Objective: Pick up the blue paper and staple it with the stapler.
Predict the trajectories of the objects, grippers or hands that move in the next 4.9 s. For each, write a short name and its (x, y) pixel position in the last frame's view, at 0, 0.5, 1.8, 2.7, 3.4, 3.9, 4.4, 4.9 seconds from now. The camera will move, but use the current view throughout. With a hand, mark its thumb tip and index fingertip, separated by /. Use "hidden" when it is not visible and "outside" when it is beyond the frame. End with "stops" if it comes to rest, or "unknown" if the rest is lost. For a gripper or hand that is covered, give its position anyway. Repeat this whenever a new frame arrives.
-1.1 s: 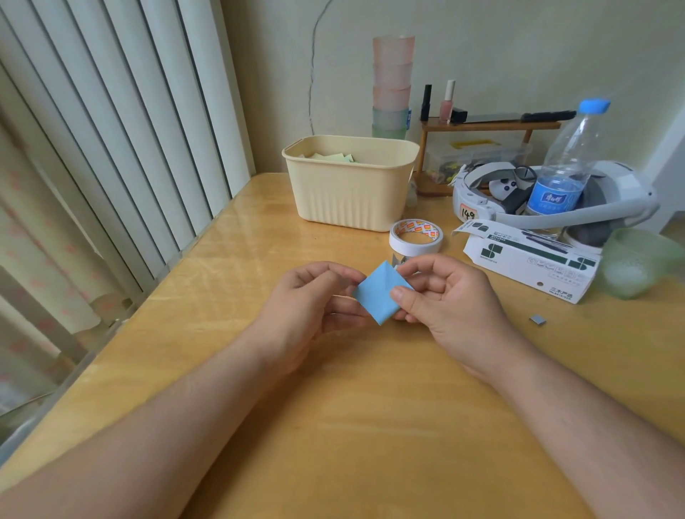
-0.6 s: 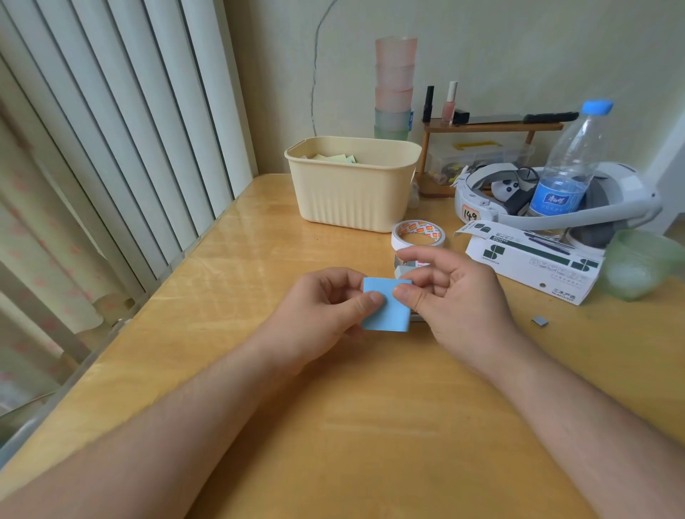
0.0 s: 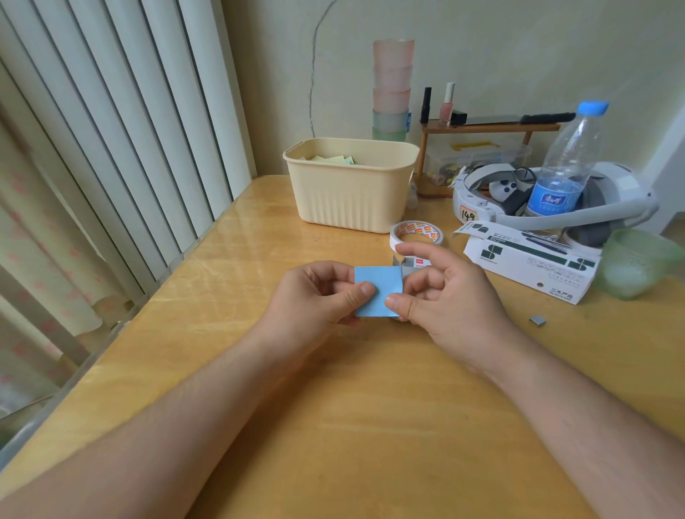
folded blue paper: (378, 291) (378, 288) (382, 315) stops
light gray stapler: hidden (433, 307) (433, 307) (437, 317) (434, 321) (434, 324) (435, 318) (433, 312)
left hand: (370, 289)/(367, 288) (367, 289)/(363, 274) (377, 308)/(376, 294) (374, 304)/(360, 289) stops
right hand: (387, 302)/(396, 250) (417, 264)/(410, 250) (400, 223)/(399, 260) (381, 276)/(383, 292) (392, 282)/(390, 291) (391, 284)/(390, 293) (365, 261)/(393, 289) (399, 313)/(401, 293)

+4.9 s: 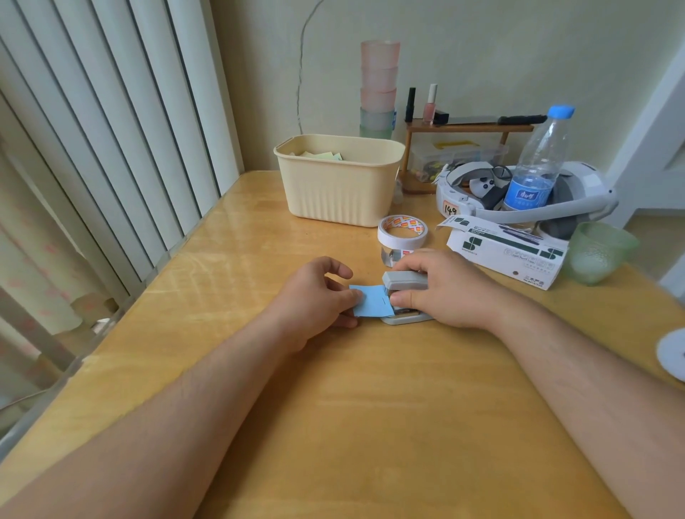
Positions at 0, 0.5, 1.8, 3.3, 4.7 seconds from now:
folded blue paper: (370, 301) (355, 280) (375, 269) (332, 285) hidden
light gray stapler: (420, 297) (413, 299) (416, 301) (416, 301) (407, 285)
left hand: (361, 293)/(351, 279) (340, 276)/(352, 266) (357, 251)/(360, 258) (345, 293)/(340, 294) (383, 301)/(370, 278)
right hand: (388, 299)/(390, 280) (390, 298)/(389, 278) (389, 259)/(393, 265) (411, 272)/(409, 271) (402, 280)/(400, 255)

